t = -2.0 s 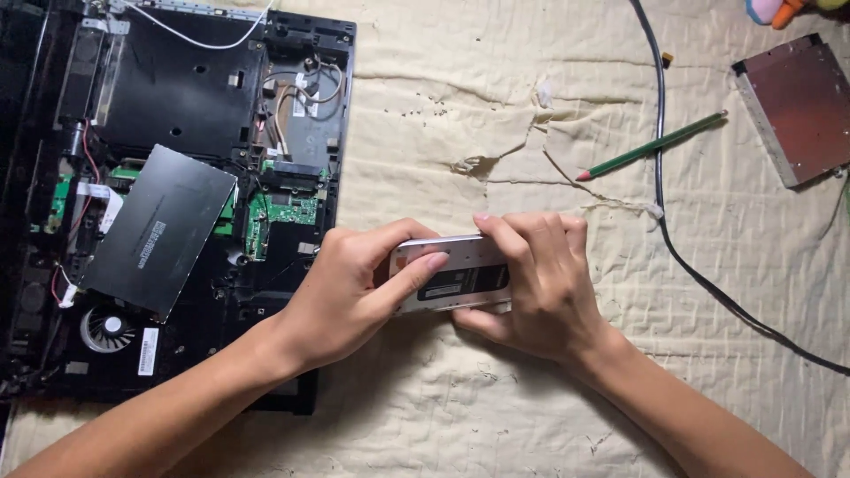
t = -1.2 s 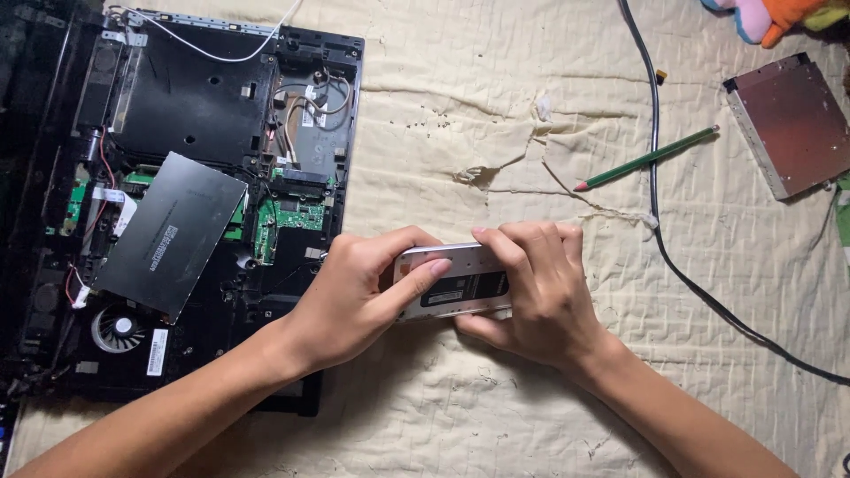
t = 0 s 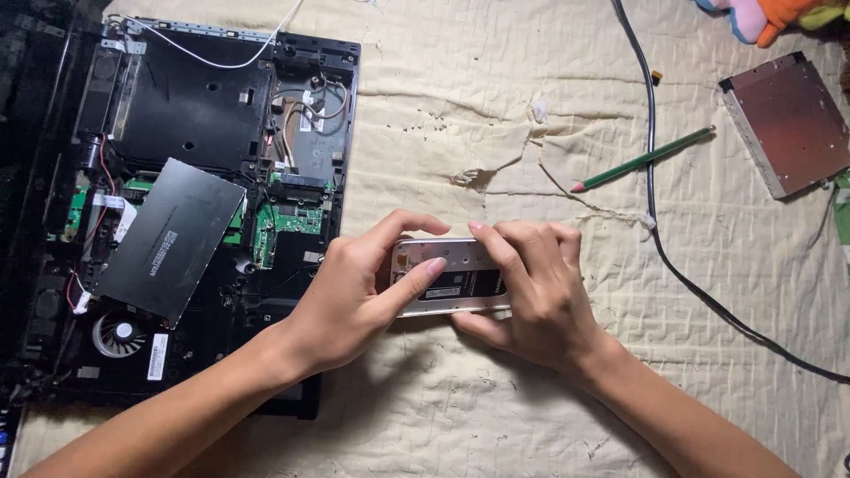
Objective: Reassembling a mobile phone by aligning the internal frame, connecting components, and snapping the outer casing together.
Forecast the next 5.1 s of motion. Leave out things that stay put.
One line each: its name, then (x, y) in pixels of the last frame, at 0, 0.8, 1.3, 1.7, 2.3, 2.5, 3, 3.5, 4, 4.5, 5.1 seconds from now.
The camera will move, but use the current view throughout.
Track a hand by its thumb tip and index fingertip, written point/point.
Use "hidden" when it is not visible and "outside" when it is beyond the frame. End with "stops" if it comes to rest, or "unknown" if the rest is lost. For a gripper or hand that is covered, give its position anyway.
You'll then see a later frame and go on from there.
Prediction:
left hand: (436, 270)/(445, 237) (436, 268)/(448, 237) (431, 267)/(440, 223) (437, 279)/(438, 214) (436, 284)/(442, 223) stops

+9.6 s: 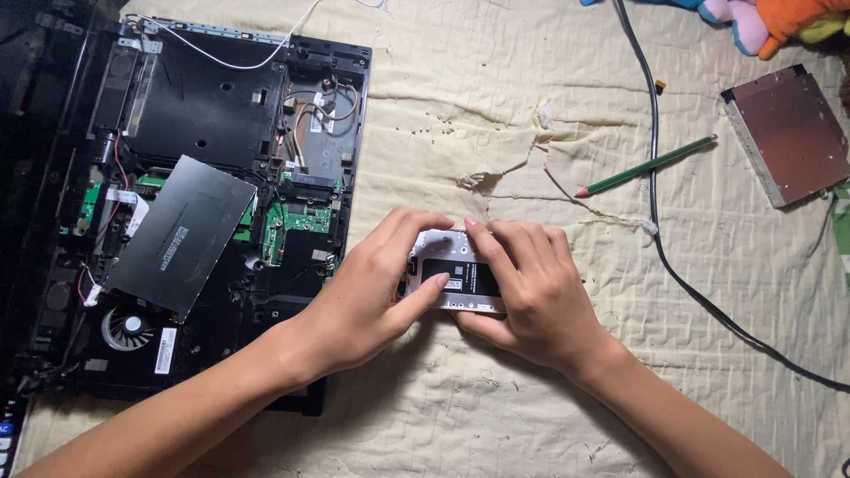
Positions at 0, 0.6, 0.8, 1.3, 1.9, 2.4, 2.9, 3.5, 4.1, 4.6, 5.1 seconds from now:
silver Samsung phone with exposed battery: (474, 272) (466, 244) (464, 246) (469, 269) (469, 262) (456, 273) (431, 258) (440, 240) (452, 259) (444, 263) (452, 267)
white precision screwdriver: hidden hidden hidden hidden (605, 220) (621, 244) (585, 253) (610, 189) (652, 137) (658, 141) (717, 139)
left hand: (438, 280)/(449, 225) (410, 250)/(392, 202) (411, 248)/(392, 215) (418, 269)/(414, 220) (424, 264)/(441, 230) (458, 310)/(464, 236) (440, 293)/(424, 217) (432, 289)/(405, 238) (445, 299)/(432, 216) (439, 302)/(436, 222) (440, 304)/(433, 226)
right hand: (458, 309)/(468, 218) (478, 279)/(528, 203) (501, 268)/(515, 225) (509, 294)/(497, 266) (608, 239)/(605, 195) (596, 241)/(618, 202) (560, 249)/(556, 232) (612, 180)/(609, 184) (662, 146)/(644, 93) (657, 147)/(639, 118) (659, 126)/(663, 109)

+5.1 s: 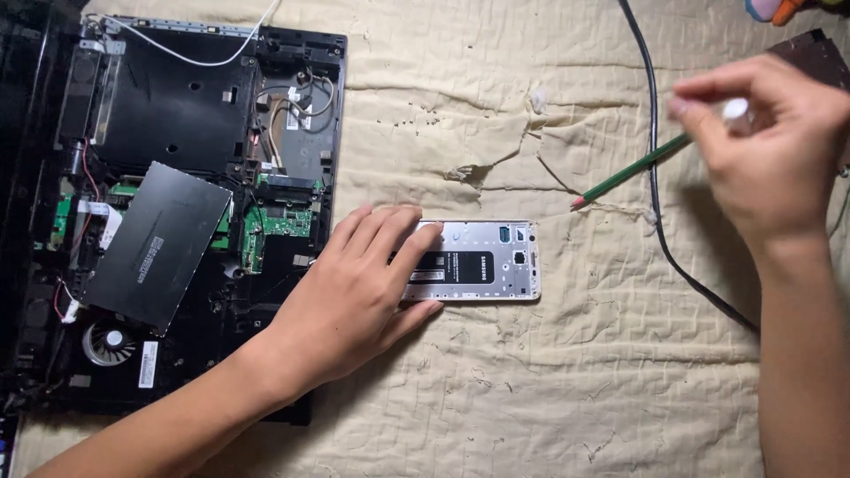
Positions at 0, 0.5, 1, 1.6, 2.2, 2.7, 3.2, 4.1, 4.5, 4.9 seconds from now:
white precision screwdriver: (737, 117) (581, 221) (576, 220) (605, 201) (553, 231) (551, 236) (551, 237) (547, 241) stops
left hand: (441, 302)/(431, 223) (442, 301)/(433, 225) (444, 303)/(435, 227) (444, 307)/(436, 228) (488, 316)/(486, 230) (489, 313)/(484, 228) (482, 307)/(491, 227) (479, 307)/(486, 231) (475, 311)/(489, 236) (488, 317)/(487, 234)
right hand: (672, 103)/(677, 85) (525, 238)/(517, 215) (519, 242)/(511, 212) (549, 201)/(537, 191) (536, 211)/(523, 236) (522, 228)/(519, 240) (522, 230)/(517, 241) (515, 238)/(513, 242) stops

